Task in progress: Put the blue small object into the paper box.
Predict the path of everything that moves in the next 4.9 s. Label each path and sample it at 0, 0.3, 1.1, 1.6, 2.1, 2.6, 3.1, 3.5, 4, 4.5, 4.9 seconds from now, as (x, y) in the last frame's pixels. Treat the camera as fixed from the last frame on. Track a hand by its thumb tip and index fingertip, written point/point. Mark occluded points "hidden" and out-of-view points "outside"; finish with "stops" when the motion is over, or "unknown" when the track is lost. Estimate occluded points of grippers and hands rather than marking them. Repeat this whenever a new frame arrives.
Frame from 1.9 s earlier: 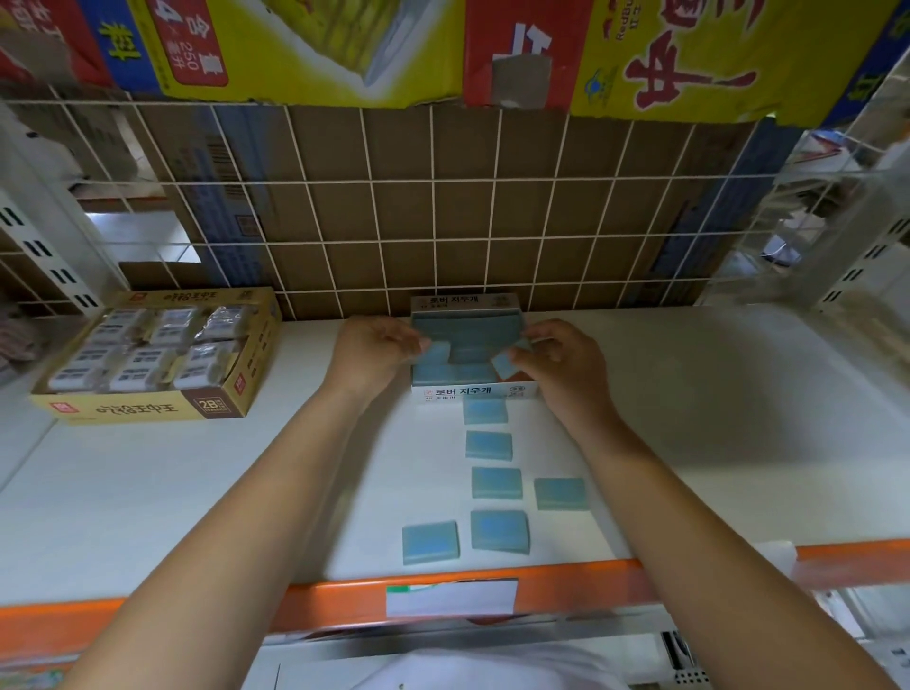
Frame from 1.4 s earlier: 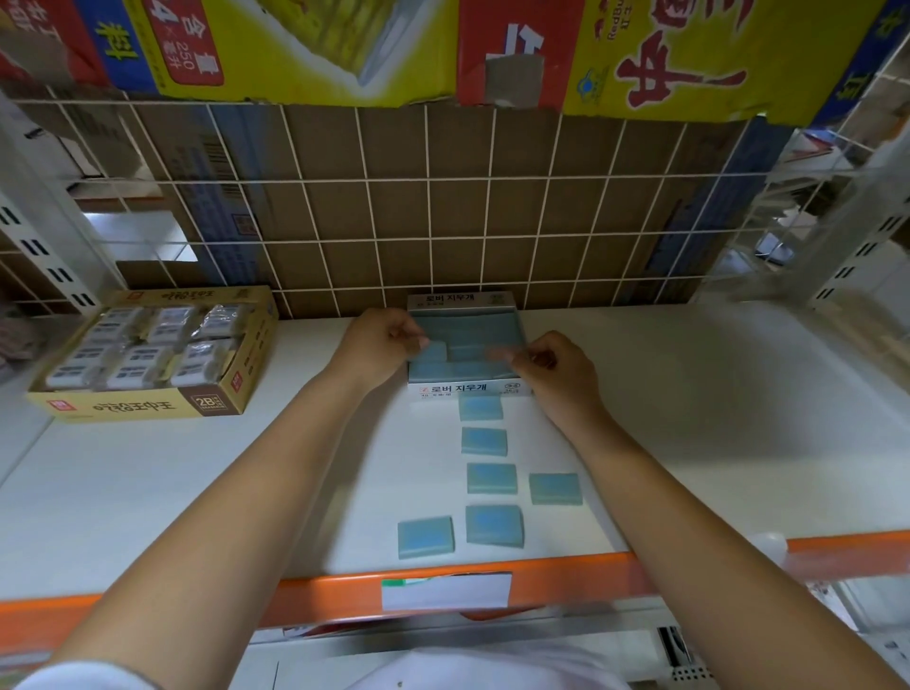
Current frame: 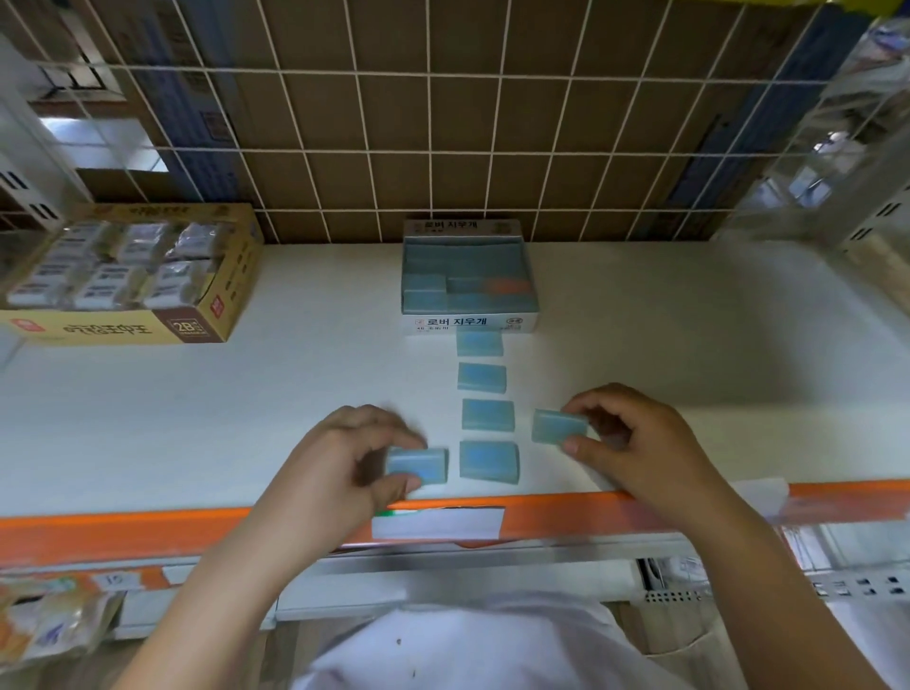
blue eraser: (417, 465) (442, 428) (440, 345) (473, 272) (457, 281) hidden hidden hidden hidden hidden hidden
blue eraser: (559, 428) (546, 418) (510, 328) (510, 273) (499, 282) hidden hidden hidden hidden hidden hidden
blue eraser: (488, 415) (488, 415) (488, 415) (488, 415) (488, 415) (488, 415) (490, 414) (473, 395) (472, 351) (449, 312) (428, 251)
blue eraser: (482, 377) (482, 377) (482, 377) (482, 377) (482, 377) (482, 377) (506, 378) (529, 395) (551, 351) (518, 315) (477, 256)
left hand: (417, 483)/(433, 456) (454, 455)/(454, 415) (474, 364)/(455, 332) (488, 261)/(474, 256) (466, 271)/(463, 270) (436, 341)/(450, 346) (483, 421)/(479, 386) (465, 411)/(457, 392) (471, 392)/(474, 326) (446, 337)/(444, 287) (410, 248)/(425, 230)
right hand: (558, 441)/(562, 420) (531, 447)/(541, 394) (507, 344)/(515, 310) (511, 271)/(510, 256) (517, 268)/(512, 265) (514, 358)/(503, 361) (511, 379)/(518, 367) (534, 407)/(545, 386) (565, 360)/(570, 328) (529, 327)/(540, 308) (484, 247)/(481, 246)

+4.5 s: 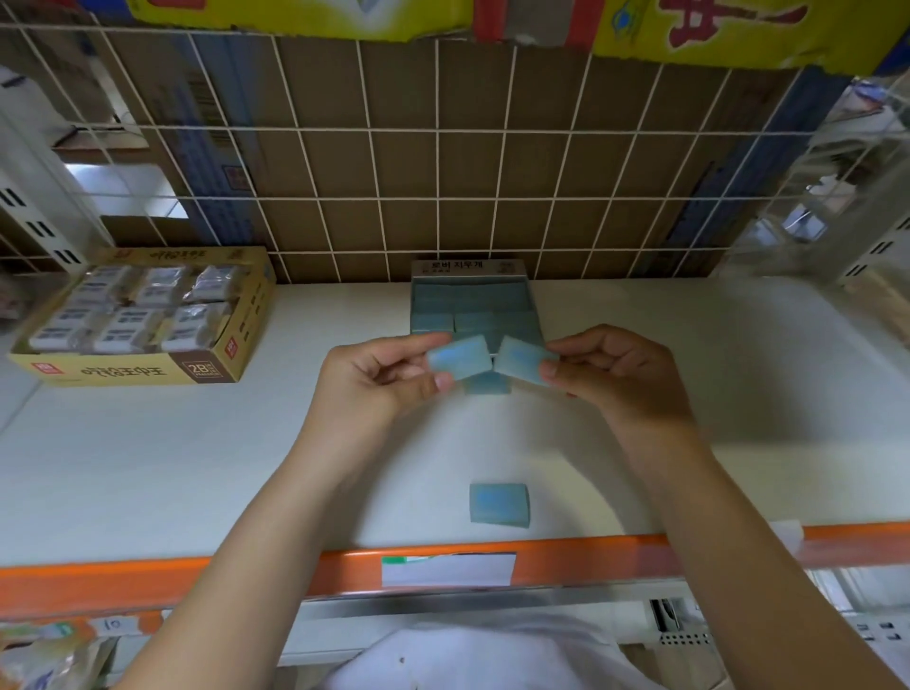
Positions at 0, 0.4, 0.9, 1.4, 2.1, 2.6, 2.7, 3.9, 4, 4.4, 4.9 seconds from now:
blue eraser: (459, 357) (435, 292) (436, 296) (432, 300) hidden hidden hidden hidden hidden hidden hidden
blue eraser: (526, 360) (483, 298) (475, 297) (472, 300) hidden hidden hidden hidden hidden hidden hidden
blue eraser: (486, 384) (486, 384) (486, 384) (486, 384) (491, 385) (533, 419) (534, 417) (518, 293) (515, 283) (508, 299) (506, 301)
blue eraser: (499, 502) (499, 502) (499, 502) (499, 502) (498, 501) (449, 434) (451, 421) (438, 278) (435, 274) (431, 284) (433, 285)
left hand: (456, 381)/(454, 334) (418, 289)/(432, 271) (422, 290)/(427, 288) (398, 295)/(428, 286) (501, 521)/(501, 476) (438, 445)/(453, 421) (439, 427)/(453, 401) (431, 283)/(425, 249) (428, 277)/(429, 247) (425, 271)/(430, 269) (430, 277)/(428, 276)
right hand: (537, 370)/(547, 353) (490, 288)/(488, 287) (487, 292)/(487, 290) (487, 293)/(484, 293) (495, 375)/(485, 359) (530, 426)/(529, 409) (532, 420)/(532, 408) (522, 295)/(523, 274) (518, 282)/(518, 264) (512, 292)/(506, 281) (513, 291)/(509, 288)

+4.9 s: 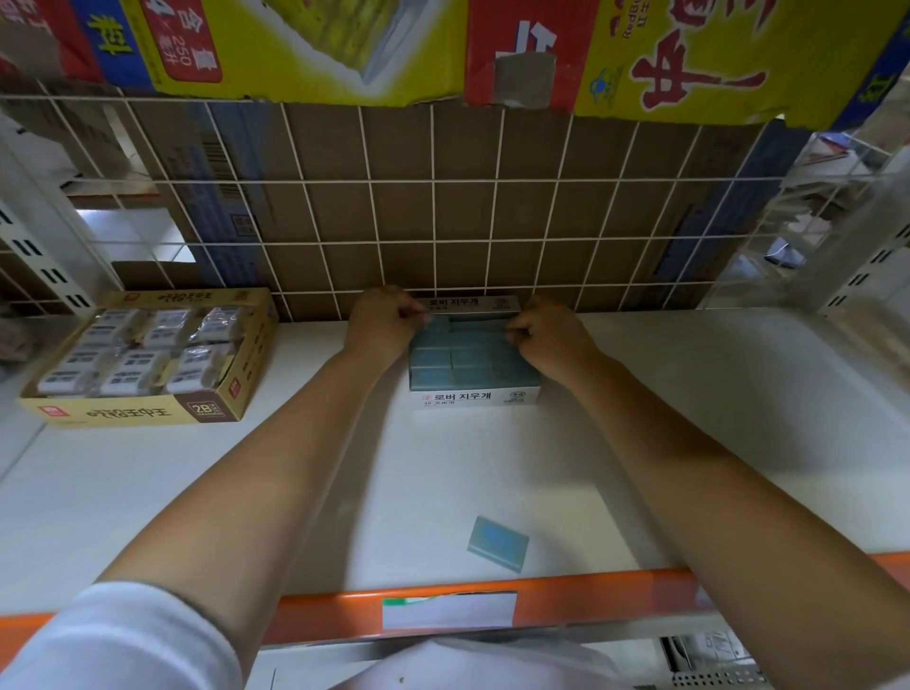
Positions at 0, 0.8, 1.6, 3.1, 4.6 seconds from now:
blue eraser: (498, 543) (498, 543) (504, 527) (476, 319) hidden
white paper eraser box: (472, 354) (472, 354) (472, 354) (472, 354) (405, 352)
left hand: (428, 315)/(426, 314) (385, 375)/(400, 368) (408, 446)/(415, 423) (411, 350)/(416, 338) (381, 401)/(370, 324)
right hand: (508, 327)/(504, 324) (508, 424)/(502, 429) (514, 536)/(514, 522) (493, 309)/(474, 308) (444, 388)/(449, 341)

